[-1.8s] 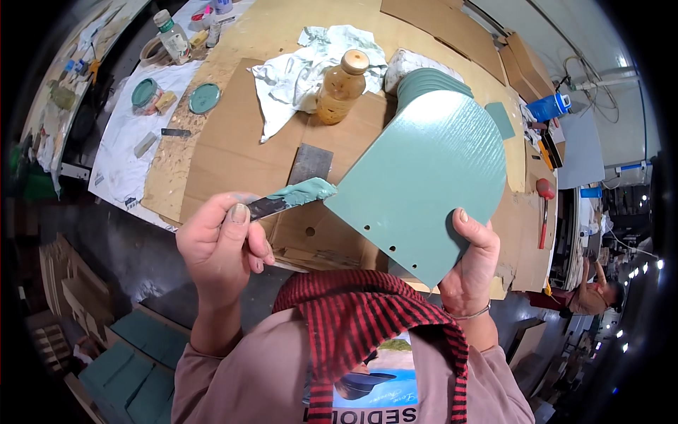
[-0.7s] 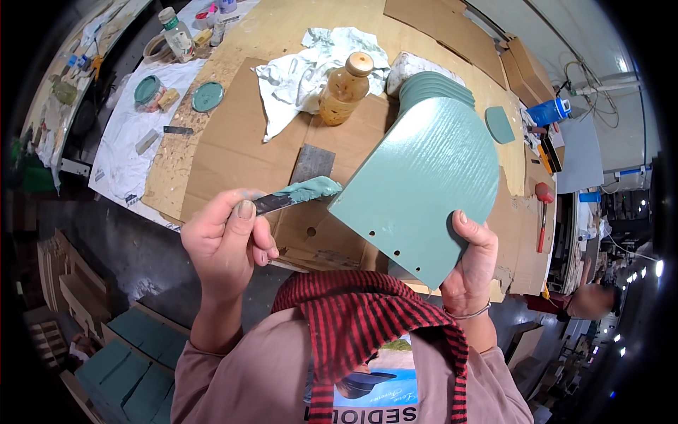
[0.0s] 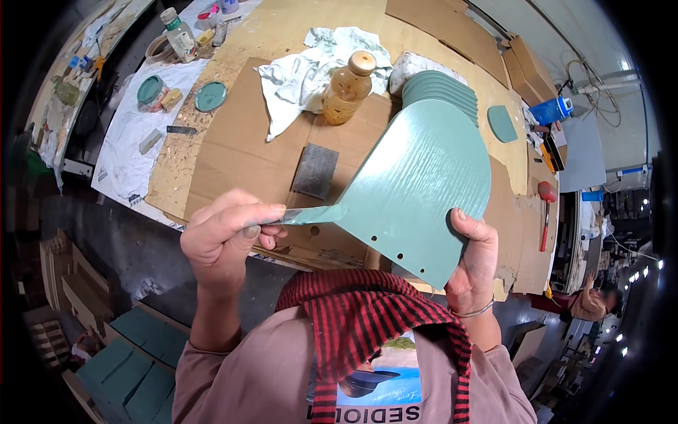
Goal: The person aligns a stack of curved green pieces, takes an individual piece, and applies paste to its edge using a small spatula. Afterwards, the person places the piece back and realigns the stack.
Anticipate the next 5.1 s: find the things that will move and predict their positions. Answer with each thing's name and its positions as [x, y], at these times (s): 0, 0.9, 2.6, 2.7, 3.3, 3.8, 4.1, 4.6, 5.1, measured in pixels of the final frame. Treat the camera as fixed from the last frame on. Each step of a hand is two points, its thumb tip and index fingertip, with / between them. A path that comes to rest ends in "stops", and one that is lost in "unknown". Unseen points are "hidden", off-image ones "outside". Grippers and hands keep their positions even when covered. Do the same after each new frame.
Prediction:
small metal spatula: [295, 217] [284, 220] [276, 210] [276, 215] [280, 203] [286, 203] [282, 197] [240, 137] [185, 99]
curved green piece with three holes: [422, 191] [421, 192] [417, 191] [417, 191] [420, 189] [421, 190] [421, 189] [423, 187] [457, 173]
left hand: [260, 216]/[275, 208] [262, 226]/[265, 209] [244, 212]/[254, 201] [243, 212]/[253, 200] [236, 201]/[253, 199] [245, 198]/[262, 199] [241, 197]/[260, 196] [217, 149]/[229, 147] [185, 108]/[176, 105]
right hand: [454, 210]/[438, 182] [453, 216]/[441, 180] [456, 212]/[438, 178] [456, 212]/[438, 178] [458, 214]/[446, 180] [458, 214]/[455, 183] [458, 211]/[452, 181] [460, 213]/[450, 184] [453, 215]/[449, 187]

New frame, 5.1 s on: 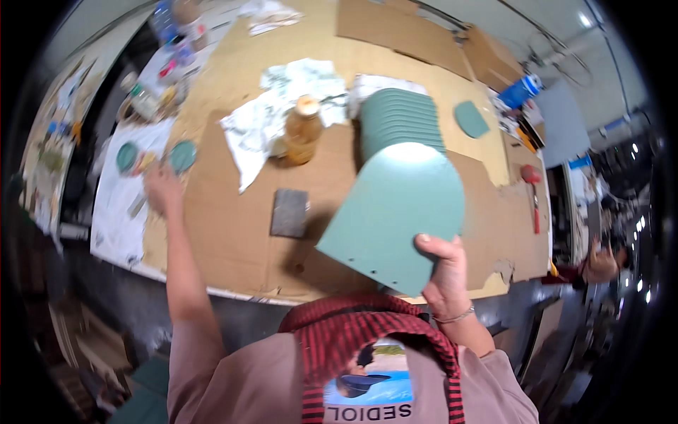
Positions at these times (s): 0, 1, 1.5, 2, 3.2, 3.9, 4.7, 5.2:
small metal spatula: [164, 157] [178, 172] stops
curved green piece with three holes: [396, 217] [405, 274] [473, 226] [488, 155] [477, 122] stops
curved green piece with three holes: hidden hidden hidden hidden hidden [421, 166] [426, 169] [447, 141]
stack of curved green pieces: [400, 125] [400, 125] [400, 125] [400, 125] [433, 195] [425, 192] [416, 200] [409, 195]
left hand: [165, 166]/[157, 164] [408, 200]/[389, 215] [349, 236]/[348, 250] [337, 293]/[339, 302] [397, 209]/[394, 184] [415, 177]/[414, 168] [413, 176]/[418, 162] [431, 118]/[422, 115]
right hand: [421, 238]/[418, 209] [420, 283]/[405, 262] [488, 240]/[477, 224] [486, 162]/[484, 157] [439, 202]/[449, 167] [425, 205]/[441, 169] [429, 226]/[444, 192] [423, 199]/[438, 167]

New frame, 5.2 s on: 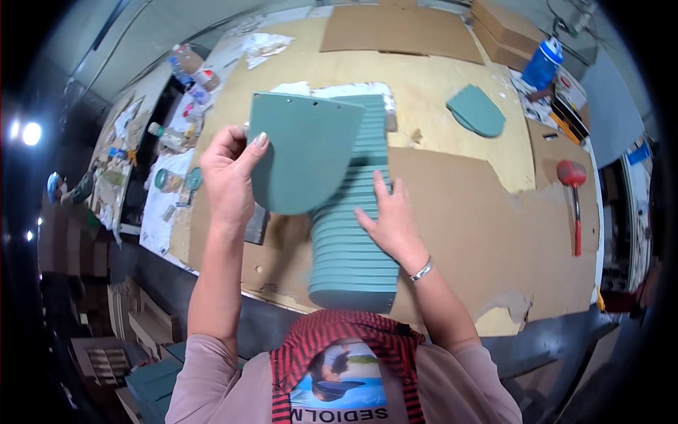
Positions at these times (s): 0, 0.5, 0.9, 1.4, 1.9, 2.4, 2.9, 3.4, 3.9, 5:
curved green piece with three holes: [301, 149] [325, 208] [348, 265] [331, 283] [290, 222] [262, 223] [271, 207] [269, 209] [264, 211] [261, 212]
stack of curved green pieces: [354, 207] [329, 121] stops
left hand: [263, 135]/[257, 136] [274, 194]/[272, 192] [286, 228]/[287, 230] [265, 265]/[273, 268] [258, 266]/[263, 266] [194, 198]/[193, 196] [185, 191]/[185, 193] [184, 188]/[184, 188] [185, 189]/[186, 190] [187, 191]/[189, 192]
right hand: [360, 211]/[379, 173] [393, 206]/[374, 192] [394, 249]/[382, 231] [369, 255]/[360, 247] [291, 263]/[294, 247] [253, 261]/[269, 247] [258, 236]/[275, 233] [251, 234]/[275, 229] [244, 241]/[269, 231] [243, 241]/[266, 231]

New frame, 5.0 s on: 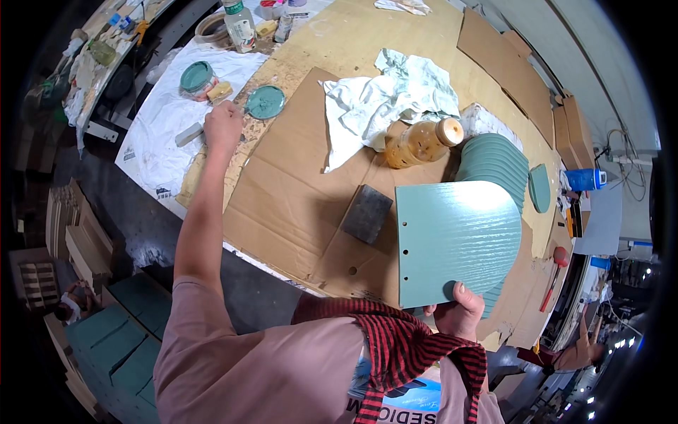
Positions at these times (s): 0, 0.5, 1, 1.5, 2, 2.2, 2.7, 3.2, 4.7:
small metal spatula: [246, 109] [248, 111] [250, 110] [247, 111] [249, 111] [260, 112] [435, 285] [452, 336] [454, 349]
curved green piece with three holes: [459, 242] [457, 242] [457, 241] [457, 242] [462, 238] [478, 221] [499, 240] [520, 266] [524, 273]
left hand: [236, 111]/[238, 113] [238, 114]/[241, 114] [242, 112]/[244, 112] [243, 111]/[244, 113] [242, 112]/[243, 113] [255, 113]/[257, 113] [395, 271]/[400, 257] [413, 326]/[427, 318] [416, 335]/[433, 329]
right hand: [461, 282]/[443, 257] [460, 282]/[442, 258] [460, 283]/[442, 259] [461, 282]/[443, 258] [470, 276]/[446, 255] [482, 266]/[451, 248] [495, 287]/[482, 252] [508, 307]/[496, 282] [507, 314]/[502, 292]

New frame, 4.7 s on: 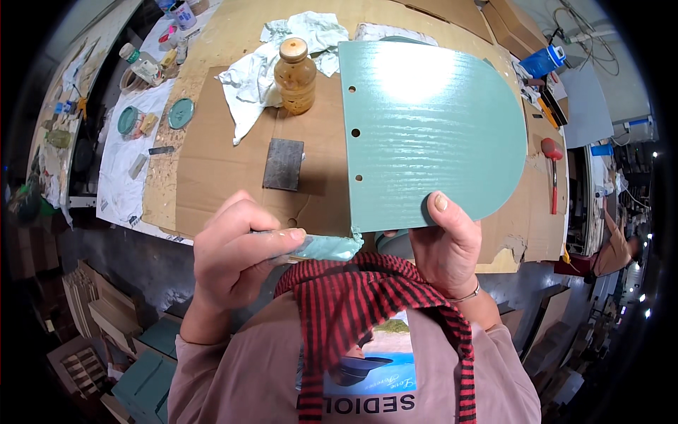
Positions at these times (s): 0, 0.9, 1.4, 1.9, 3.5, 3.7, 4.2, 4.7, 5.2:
small metal spatula: [311, 247] [310, 240] [311, 227] [310, 237] [331, 240] [340, 238] [369, 261] [330, 233] [333, 256]
curved green piece with three holes: [430, 135] [433, 136] [434, 135] [433, 136] [418, 145] [402, 146] [405, 143] [417, 135] [408, 144]
left hand: [289, 247]/[297, 233] [284, 238]/[293, 229] [280, 227]/[290, 217] [278, 236]/[287, 228] [290, 239]/[296, 228] [314, 235]/[317, 220] [344, 253]/[346, 238] [301, 229]/[302, 211] [306, 233]/[307, 229]
right hand: [433, 196]/[415, 172] [439, 196]/[413, 176] [433, 195]/[412, 178] [432, 196]/[409, 178] [447, 184]/[411, 172] [439, 183]/[402, 173] [442, 181]/[404, 168] [450, 179]/[414, 163] [443, 179]/[411, 167]

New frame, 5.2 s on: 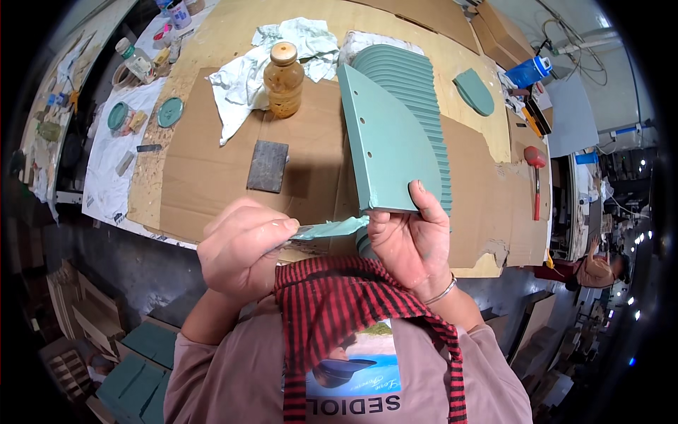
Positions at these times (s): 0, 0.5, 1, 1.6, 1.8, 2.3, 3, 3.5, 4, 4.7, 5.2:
small metal spatula: [315, 231] [312, 218] [313, 218] [300, 218] [298, 225] [247, 170] [168, 121] stops
curved green piece with three holes: [390, 145] [384, 148] [388, 143] [406, 142] [427, 138] [434, 143] [418, 133] [420, 139] [413, 149] [489, 118] [480, 94]
left hand: [289, 228]/[290, 222] [284, 217]/[287, 210] [289, 217]/[288, 209] [275, 220]/[276, 216] [272, 228]/[275, 222] [228, 180]/[227, 176] [163, 120]/[162, 121] [252, 136]/[258, 134] [375, 205]/[376, 194] [330, 202]/[338, 211] [296, 245]/[304, 247]
right hand: [423, 179]/[392, 168] [419, 187]/[391, 171] [422, 187]/[398, 168] [426, 192]/[391, 179] [433, 199]/[397, 187] [443, 204]/[418, 192] [418, 185]/[405, 168] [404, 185]/[396, 165] [393, 193]/[389, 188] [481, 132]/[478, 128] [467, 90]/[459, 91]

